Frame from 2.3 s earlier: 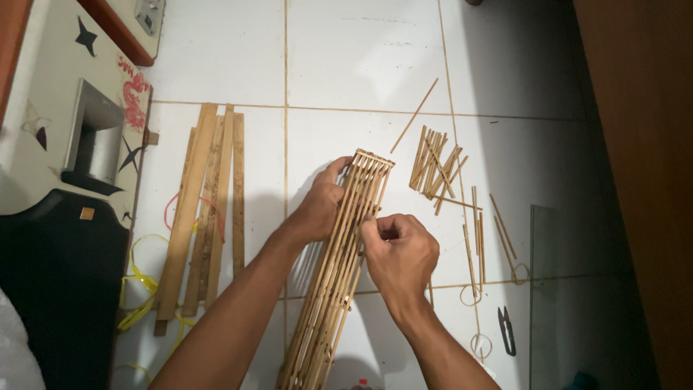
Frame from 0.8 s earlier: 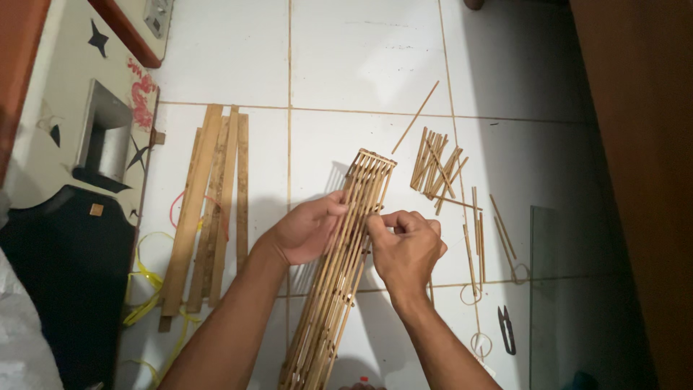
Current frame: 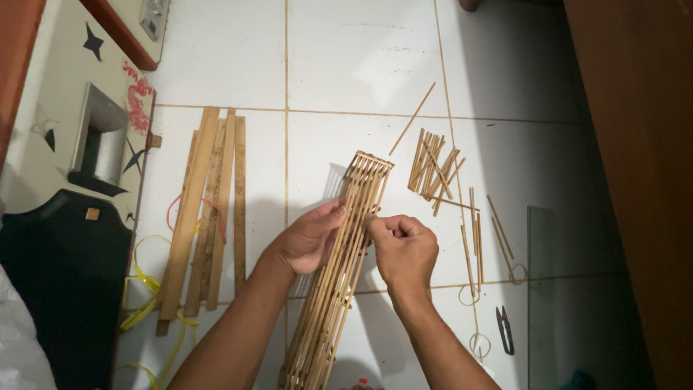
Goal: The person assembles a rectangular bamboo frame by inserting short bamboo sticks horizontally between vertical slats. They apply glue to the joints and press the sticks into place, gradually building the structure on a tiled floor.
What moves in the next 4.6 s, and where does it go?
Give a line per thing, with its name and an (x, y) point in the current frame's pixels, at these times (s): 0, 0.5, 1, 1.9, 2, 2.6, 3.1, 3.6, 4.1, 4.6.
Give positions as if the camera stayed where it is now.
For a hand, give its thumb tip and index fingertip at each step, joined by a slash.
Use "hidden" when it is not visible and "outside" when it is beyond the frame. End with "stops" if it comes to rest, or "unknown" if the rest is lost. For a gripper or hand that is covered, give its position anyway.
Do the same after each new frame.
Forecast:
left hand: (345, 209)/(365, 205) (344, 209)/(367, 207) (340, 204)/(366, 203) (349, 211)/(349, 194) (352, 219)/(352, 192) (358, 201)/(362, 189) (353, 200)/(360, 191) (365, 212)/(367, 198) (354, 201)/(357, 200) (351, 195)/(359, 206)
right hand: (372, 219)/(373, 231) (388, 222)/(379, 223) (383, 228)/(381, 196) (370, 211)/(375, 204) (370, 211)/(374, 205) (371, 213)/(375, 207) (374, 213)/(375, 206) (373, 215)/(376, 202) (371, 235)/(376, 222) (400, 217)/(401, 201)

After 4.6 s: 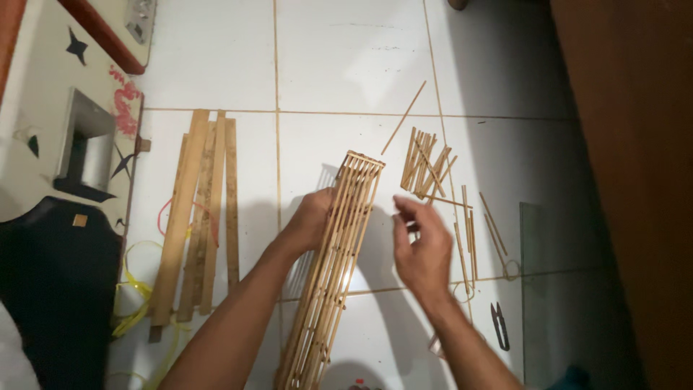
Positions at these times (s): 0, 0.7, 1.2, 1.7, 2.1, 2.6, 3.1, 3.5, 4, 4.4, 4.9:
bamboo stick frame: (329, 276) (313, 281) (307, 288) (305, 290) (302, 291) (300, 291) (294, 272) (266, 298) (268, 300) (272, 300) (273, 297)
left hand: (344, 196)/(352, 207) (354, 219)/(358, 219) (356, 239)/(346, 237) (356, 239)/(342, 239) (359, 238)/(348, 237) (359, 235)/(350, 230) (324, 201)/(320, 181) (354, 287)/(336, 229) (342, 267)/(334, 256) (354, 271)/(345, 256) (354, 267)/(341, 255)
right hand: (394, 216)/(394, 201) (367, 213)/(353, 203) (371, 241)/(360, 225) (372, 247)/(362, 231) (373, 247)/(363, 231) (368, 245)/(360, 229) (381, 240)/(374, 219) (374, 261)/(374, 247) (370, 259)/(368, 245) (375, 260)/(373, 249) (379, 255)/(372, 242)

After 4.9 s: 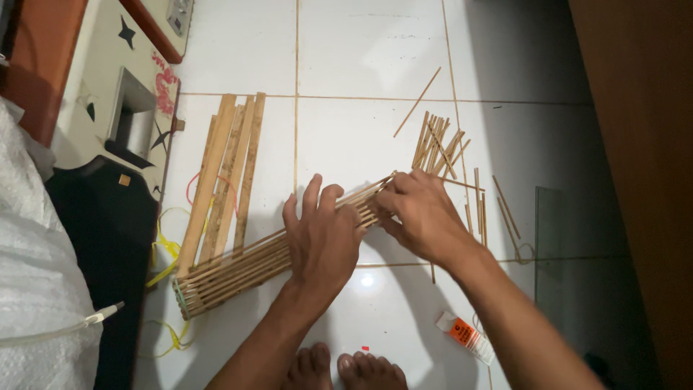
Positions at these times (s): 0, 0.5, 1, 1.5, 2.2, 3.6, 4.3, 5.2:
small white glue bottle: (421, 231) (421, 231) (421, 231) (421, 231) (421, 231) (474, 237) (483, 240) (480, 238)
right hand: (386, 220)/(379, 207) (362, 236)/(377, 222) (370, 229)/(379, 223) (371, 228)/(380, 225) (371, 228)/(380, 223) (472, 247)/(471, 232) (488, 244)/(486, 231) (485, 245)/(482, 231)

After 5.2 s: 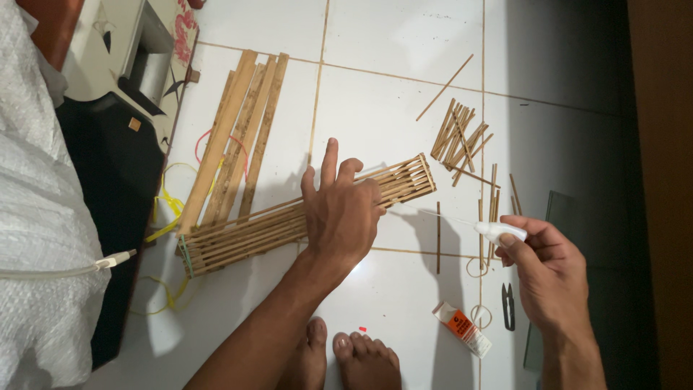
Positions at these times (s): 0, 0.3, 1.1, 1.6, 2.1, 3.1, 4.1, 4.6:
small white glue bottle: (501, 232) (503, 231) (503, 232) (503, 233) (503, 233) (501, 230) (505, 234) (487, 234)
right hand: (505, 240)/(503, 225) (505, 240)/(504, 226) (507, 240)/(505, 227) (507, 241)/(505, 228) (507, 240)/(505, 227) (506, 239)/(505, 224) (511, 242)/(508, 229) (483, 244)/(485, 224)

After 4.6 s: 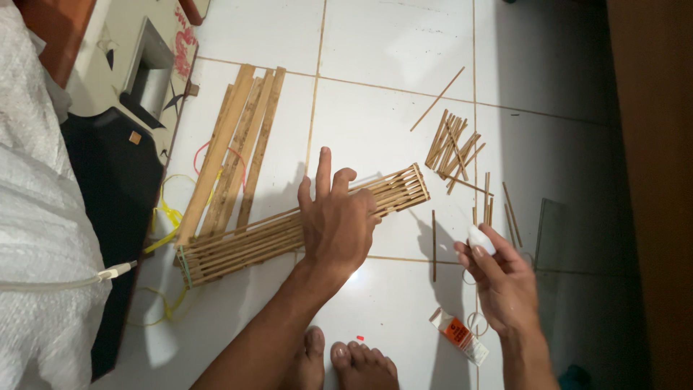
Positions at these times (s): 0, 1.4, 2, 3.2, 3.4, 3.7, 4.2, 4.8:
small white glue bottle: (481, 241) (431, 205) stops
left hand: (379, 216)/(369, 216) (379, 221)/(369, 215) (377, 218)/(367, 214) (324, 240)/(319, 230) stops
right hand: (477, 250)/(479, 230) (433, 229)/(444, 222) (397, 211)/(394, 197) (393, 215)/(389, 199) (393, 214)/(389, 198) (394, 214)/(391, 199) (420, 247)/(423, 248) (423, 227)/(433, 219)

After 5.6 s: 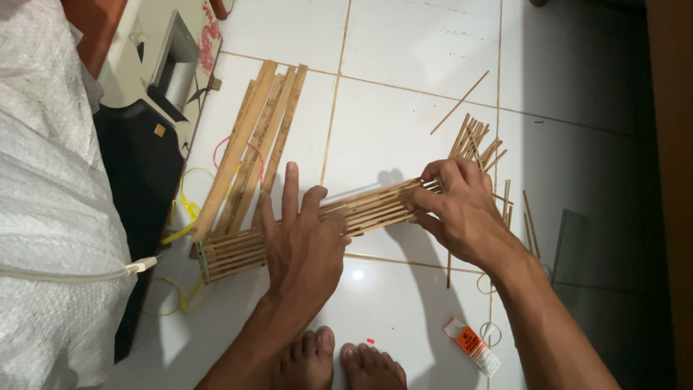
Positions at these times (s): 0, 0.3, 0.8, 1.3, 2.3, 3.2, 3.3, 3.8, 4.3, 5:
small white glue bottle: hidden hidden hidden hidden (473, 216) (474, 248) stops
right hand: (413, 219)/(407, 205) (412, 221)/(410, 211) (413, 222)/(410, 211) (426, 232)/(420, 204) (461, 213)/(472, 212) (475, 257)/(472, 239) stops

